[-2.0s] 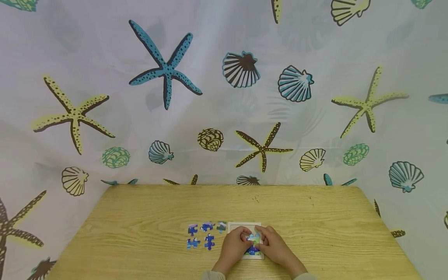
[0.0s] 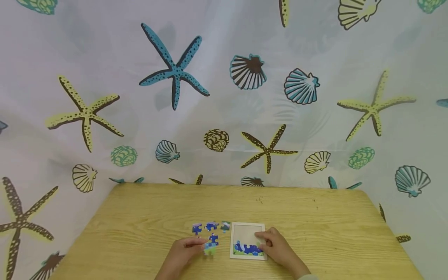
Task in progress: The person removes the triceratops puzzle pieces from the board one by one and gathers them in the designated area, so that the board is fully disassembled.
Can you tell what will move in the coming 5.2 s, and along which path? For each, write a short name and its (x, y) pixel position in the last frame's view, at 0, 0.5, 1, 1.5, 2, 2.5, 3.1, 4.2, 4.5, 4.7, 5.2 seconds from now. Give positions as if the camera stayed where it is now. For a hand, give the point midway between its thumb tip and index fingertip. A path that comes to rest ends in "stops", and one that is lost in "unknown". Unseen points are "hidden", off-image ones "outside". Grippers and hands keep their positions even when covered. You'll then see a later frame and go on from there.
light blue and green puzzle piece: (209, 248) (197, 254) stops
left hand: (197, 233) (185, 239) (183, 240) (185, 238) (217, 235) (226, 236) stops
right hand: (241, 229) (241, 230) (242, 229) (241, 229) (241, 230) (242, 230) (236, 228) (226, 237) (226, 236) (227, 234) (228, 232)

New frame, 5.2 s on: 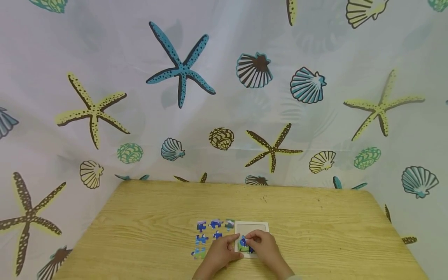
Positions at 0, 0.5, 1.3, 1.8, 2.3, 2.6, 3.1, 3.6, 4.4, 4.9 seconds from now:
blue dinosaur face puzzle piece with green corner: (244, 243) (276, 233) (289, 238) stops
right hand: (232, 230) (261, 220) (274, 224) (273, 224) (265, 224) (249, 228) (241, 237) (240, 238) (241, 236) (243, 234)

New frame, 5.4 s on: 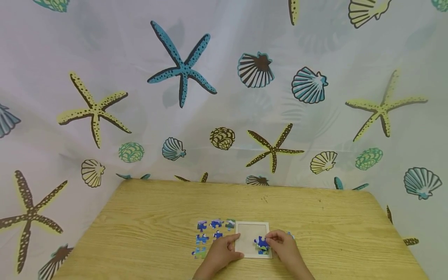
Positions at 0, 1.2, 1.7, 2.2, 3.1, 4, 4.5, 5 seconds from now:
dark blue dinosaur body puzzle piece: (262, 243) (304, 241) stops
right hand: (250, 228) (288, 226) (288, 226) (278, 223) (246, 234) (245, 236) (246, 235) (250, 231)

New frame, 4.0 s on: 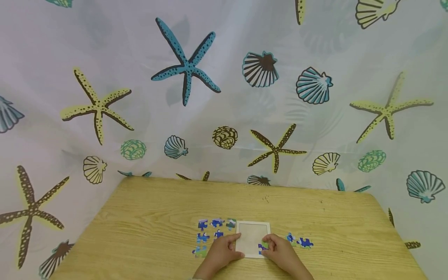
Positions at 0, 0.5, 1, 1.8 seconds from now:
blue and green dinosaur tail puzzle piece: (263, 248) (264, 248) (265, 247) (320, 244)
right hand: (246, 235) (247, 235) (251, 231) (300, 227)

